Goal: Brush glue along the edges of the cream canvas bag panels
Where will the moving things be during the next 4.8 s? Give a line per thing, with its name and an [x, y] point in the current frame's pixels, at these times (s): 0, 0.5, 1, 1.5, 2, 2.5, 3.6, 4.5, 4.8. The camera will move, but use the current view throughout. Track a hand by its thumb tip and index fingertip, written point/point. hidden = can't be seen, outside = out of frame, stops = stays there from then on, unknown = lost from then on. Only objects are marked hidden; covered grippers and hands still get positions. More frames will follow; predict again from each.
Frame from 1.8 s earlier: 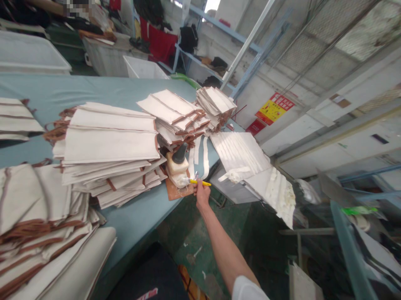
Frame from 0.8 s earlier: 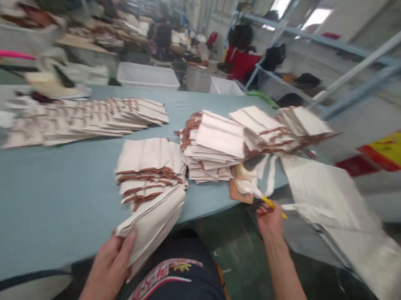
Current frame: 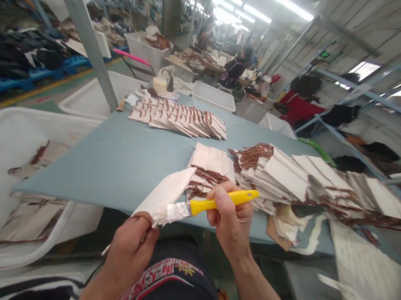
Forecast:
yellow-handled glue brush: [204, 205] [215, 195] [226, 183] [224, 190] [221, 185] [232, 174] [233, 188] [205, 205] [218, 161]
cream canvas bag panel with brown trim: [158, 200] [169, 195] [188, 189] [188, 190] [183, 189] [188, 200] [203, 202] [197, 192] [193, 201]
left hand: [151, 222]/[149, 244] [162, 216]/[166, 232] [181, 208]/[186, 219] [181, 210]/[186, 217] [179, 203]/[183, 215] [183, 197]/[179, 192] [203, 197]/[196, 182] [192, 192]/[184, 187] [186, 200]/[184, 182]
right hand: [217, 185]/[210, 200] [216, 180]/[212, 199] [228, 169]/[226, 183] [229, 169]/[225, 185] [223, 162]/[223, 176] [248, 155]/[235, 171] [226, 194]/[229, 192] [191, 216]/[194, 206] [211, 167]/[203, 160]

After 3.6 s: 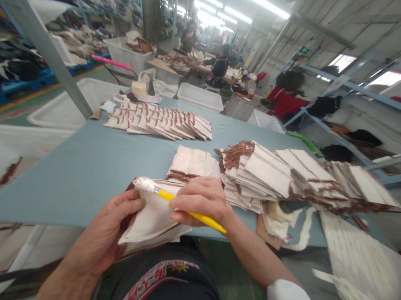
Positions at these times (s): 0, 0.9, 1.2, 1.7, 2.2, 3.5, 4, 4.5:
yellow-handled glue brush: [177, 203] [142, 227] [165, 171] [178, 150] [191, 202] [189, 203] [173, 207] [180, 166]
cream canvas bag panel with brown trim: [157, 218] [150, 207] [137, 222] [152, 191] [160, 234] [156, 216] [151, 227] [152, 221]
left hand: [154, 213]/[152, 196] [141, 210]/[137, 202] [131, 220]/[140, 196] [130, 220]/[134, 204] [144, 225]/[147, 223] [145, 206]/[148, 195] [143, 203]/[147, 197] [143, 194]/[155, 186]
right hand: [167, 212]/[170, 209] [118, 246]/[126, 232] [156, 179]/[147, 172] [173, 148]/[168, 147] [193, 198]/[179, 196] [197, 203]/[181, 205] [171, 219]/[161, 216] [174, 167]/[165, 162]

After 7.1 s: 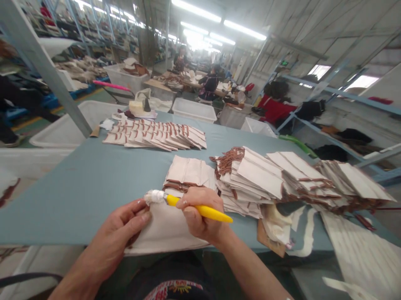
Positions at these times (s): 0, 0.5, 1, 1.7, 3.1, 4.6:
yellow-handled glue brush: [187, 206] [179, 205] [175, 175] [172, 194] [175, 194] [146, 248]
cream canvas bag panel with brown trim: [166, 227] [158, 229] [153, 217] [147, 221] [137, 205] [121, 263]
left hand: [159, 215]/[161, 204] [150, 216]/[155, 208] [134, 211]/[149, 204] [138, 219]/[143, 224] [136, 210]/[137, 223] [112, 244]/[116, 225]
right hand: [183, 207]/[174, 213] [181, 205]/[172, 207] [172, 176]/[165, 175] [173, 186]/[168, 192] [181, 180]/[175, 197] [119, 258]/[131, 252]

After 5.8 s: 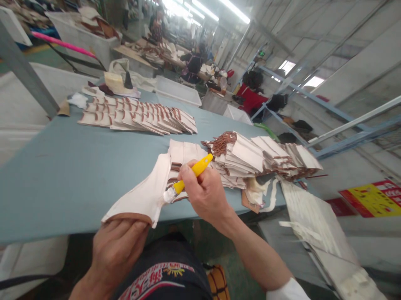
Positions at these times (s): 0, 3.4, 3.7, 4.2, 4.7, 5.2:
yellow-handled glue brush: [189, 177] [192, 145] [195, 161] [202, 149] [199, 147] [171, 168]
cream canvas bag panel with brown trim: [143, 198] [190, 122] stops
cream canvas bag panel with brown trim: [185, 152] [186, 147] [187, 151] [193, 140] [181, 143] [159, 166]
left hand: [140, 223]/[151, 230] [165, 167]/[158, 170] [171, 160]/[167, 167] [170, 142]/[170, 152] unknown
right hand: [181, 168]/[181, 186] [187, 148]/[186, 146] [190, 166]/[190, 163] [198, 153]/[196, 152] [193, 151]/[190, 151] [166, 173]/[165, 172]

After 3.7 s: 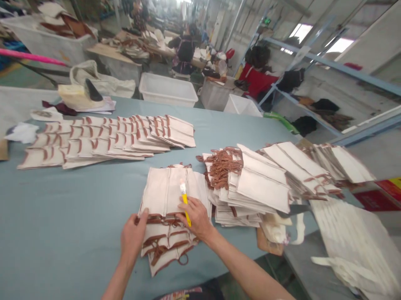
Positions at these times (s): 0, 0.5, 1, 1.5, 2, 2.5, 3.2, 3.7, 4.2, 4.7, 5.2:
yellow-handled glue brush: [185, 203] [191, 188] [176, 211] [119, 280] outside outside outside outside hidden outside outside
cream canvas bag panel with brown trim: [170, 192] [171, 184] [128, 234] [92, 288] outside outside outside outside outside outside outside
left hand: [148, 210]/[145, 218] [133, 198]/[138, 208] unknown
right hand: [177, 214]/[177, 208] [185, 197]/[182, 196] [164, 224]/[160, 223] outside/[107, 293] outside outside outside outside unknown

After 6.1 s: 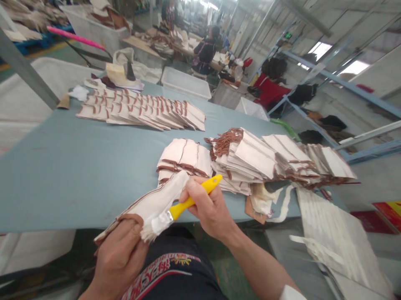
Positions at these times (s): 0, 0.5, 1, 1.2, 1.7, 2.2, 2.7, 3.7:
yellow-handled glue brush: [182, 208] [197, 190] [199, 196] [204, 205] [204, 204] [222, 185] [217, 203] [221, 155]
cream canvas bag panel with brown trim: [150, 205] [157, 210] [179, 219] [182, 228] [185, 226] [194, 214] [198, 217] [206, 197]
left hand: [140, 227]/[144, 244] [150, 231]/[152, 251] [166, 213]/[166, 201] [170, 226]/[170, 203] [175, 232]/[167, 207] [183, 214]/[172, 200] [192, 216]/[179, 199] [191, 217]/[189, 210]
right hand: [191, 175]/[190, 198] [196, 163]/[195, 186] [211, 182]/[193, 197] [209, 195]/[195, 204] [201, 205]/[192, 209] [234, 171]/[214, 186] [209, 217]/[201, 211] [220, 151]/[204, 154]

